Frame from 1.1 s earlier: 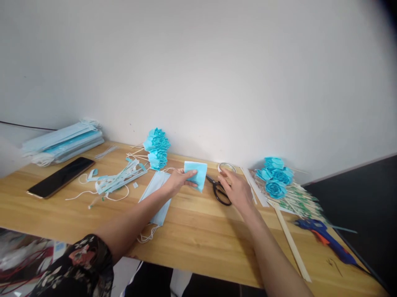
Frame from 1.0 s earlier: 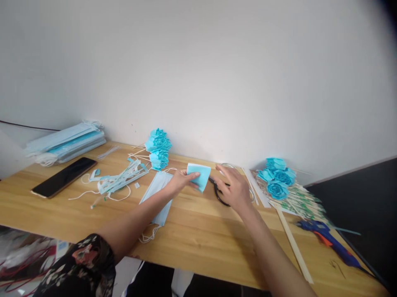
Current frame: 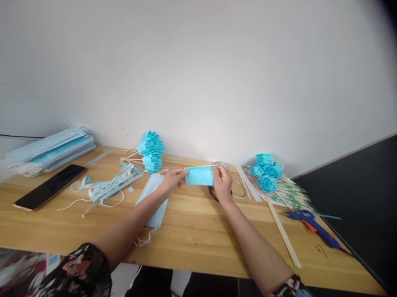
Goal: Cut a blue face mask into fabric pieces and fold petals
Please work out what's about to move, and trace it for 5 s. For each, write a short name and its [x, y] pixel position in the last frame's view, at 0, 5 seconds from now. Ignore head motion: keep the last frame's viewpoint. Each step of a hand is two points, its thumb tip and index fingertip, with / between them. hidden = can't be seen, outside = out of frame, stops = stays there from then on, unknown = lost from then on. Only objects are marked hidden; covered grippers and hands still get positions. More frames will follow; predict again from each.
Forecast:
blue mask fabric piece: [200, 176] [190, 196]
right hand: [215, 167]/[213, 175] [225, 174]/[227, 177]

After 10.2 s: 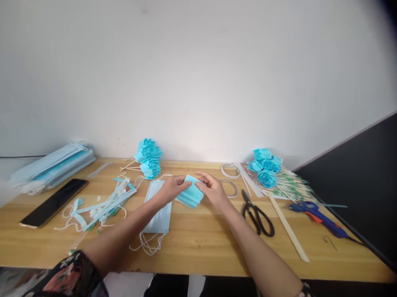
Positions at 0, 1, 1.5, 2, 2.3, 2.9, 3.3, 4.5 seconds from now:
blue mask fabric piece: [192, 191] [190, 177] [190, 177] [191, 177] [191, 177] [198, 168] [181, 178] [187, 184]
left hand: [194, 183]/[194, 187] [178, 174]/[176, 180] [179, 175]/[179, 179] [178, 173]/[176, 181] [177, 172]/[176, 182] [180, 173]/[188, 181] [179, 176]/[181, 175] [184, 177]/[187, 182]
right hand: [197, 183]/[194, 174] [201, 172]/[201, 174] [202, 172]/[202, 176] [204, 172]/[205, 180] [205, 171]/[206, 179] [201, 175]/[199, 173] [184, 190]/[176, 191] [193, 180]/[191, 177]

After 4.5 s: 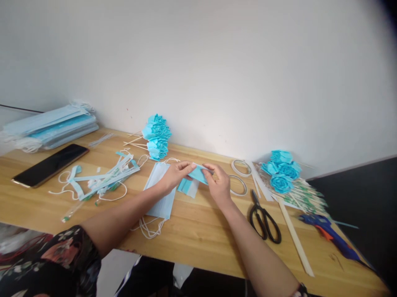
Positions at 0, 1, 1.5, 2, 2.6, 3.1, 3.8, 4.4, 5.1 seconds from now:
left hand: [197, 165]/[198, 171] [197, 169]/[193, 169] [199, 172]/[194, 171] [198, 171]/[196, 174] [195, 166]/[193, 168] [195, 165]/[191, 166] [191, 166]/[193, 168] [192, 170]/[195, 172] [197, 168]/[195, 168]
right hand: [205, 170]/[202, 167] [209, 168]/[206, 169] [210, 168]/[207, 169] [201, 172]/[200, 172] [202, 172]/[203, 161] [205, 171]/[204, 161] [203, 173]/[202, 166] [198, 174]/[197, 172] [196, 174]/[197, 167]

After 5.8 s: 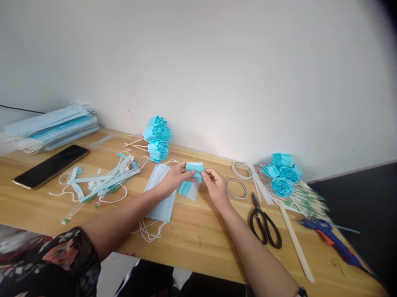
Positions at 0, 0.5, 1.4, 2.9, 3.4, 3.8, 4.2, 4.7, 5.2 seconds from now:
black-handled scissors: [263, 220] [263, 220] [263, 220] [258, 218] [269, 215] [229, 177] [218, 189] stops
blue mask fabric piece: [195, 170] [196, 170] [195, 171] [190, 170] [190, 167] [184, 160] [183, 160] [185, 161] [190, 164]
left hand: [198, 171]/[196, 169] [192, 171]/[193, 174] [198, 173]/[196, 174] [194, 171]/[192, 171] [194, 168]/[193, 168] [187, 160]/[185, 160] [186, 159]/[185, 160] [187, 162]/[187, 161] [192, 166]/[190, 166]
right hand: [203, 173]/[201, 176] [204, 174]/[204, 167] [200, 174]/[201, 177] [264, 227]/[261, 215] [265, 211]/[257, 195] [237, 171]/[210, 171] [219, 180]/[202, 185] [214, 182]/[198, 187] [216, 180]/[198, 183]

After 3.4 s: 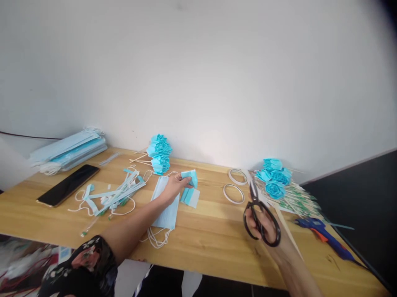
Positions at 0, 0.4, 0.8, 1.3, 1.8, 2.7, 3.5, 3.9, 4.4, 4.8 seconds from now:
black-handled scissors: [259, 214] [221, 183] [214, 194] [212, 196] [212, 195] [213, 194] [214, 194] [215, 197] [214, 201] [213, 201]
blue mask fabric piece: [190, 177] [184, 171] [184, 171] [185, 172] [189, 175] [190, 175] [189, 175] [189, 172] stops
left hand: [193, 178]/[192, 179] [187, 172]/[185, 171] [186, 171]/[185, 171] [187, 173]/[187, 173] [191, 176]/[190, 177] [192, 176]/[192, 177] [192, 176]/[191, 176] [190, 174]/[191, 173] stops
right hand: [256, 211]/[250, 199] [228, 179]/[207, 180] [215, 188]/[201, 193] [211, 190]/[198, 195] [212, 188]/[198, 191] [217, 186]/[202, 191] [215, 186]/[201, 192] [214, 186]/[198, 191] [215, 187]/[197, 194] [214, 188]/[196, 193]

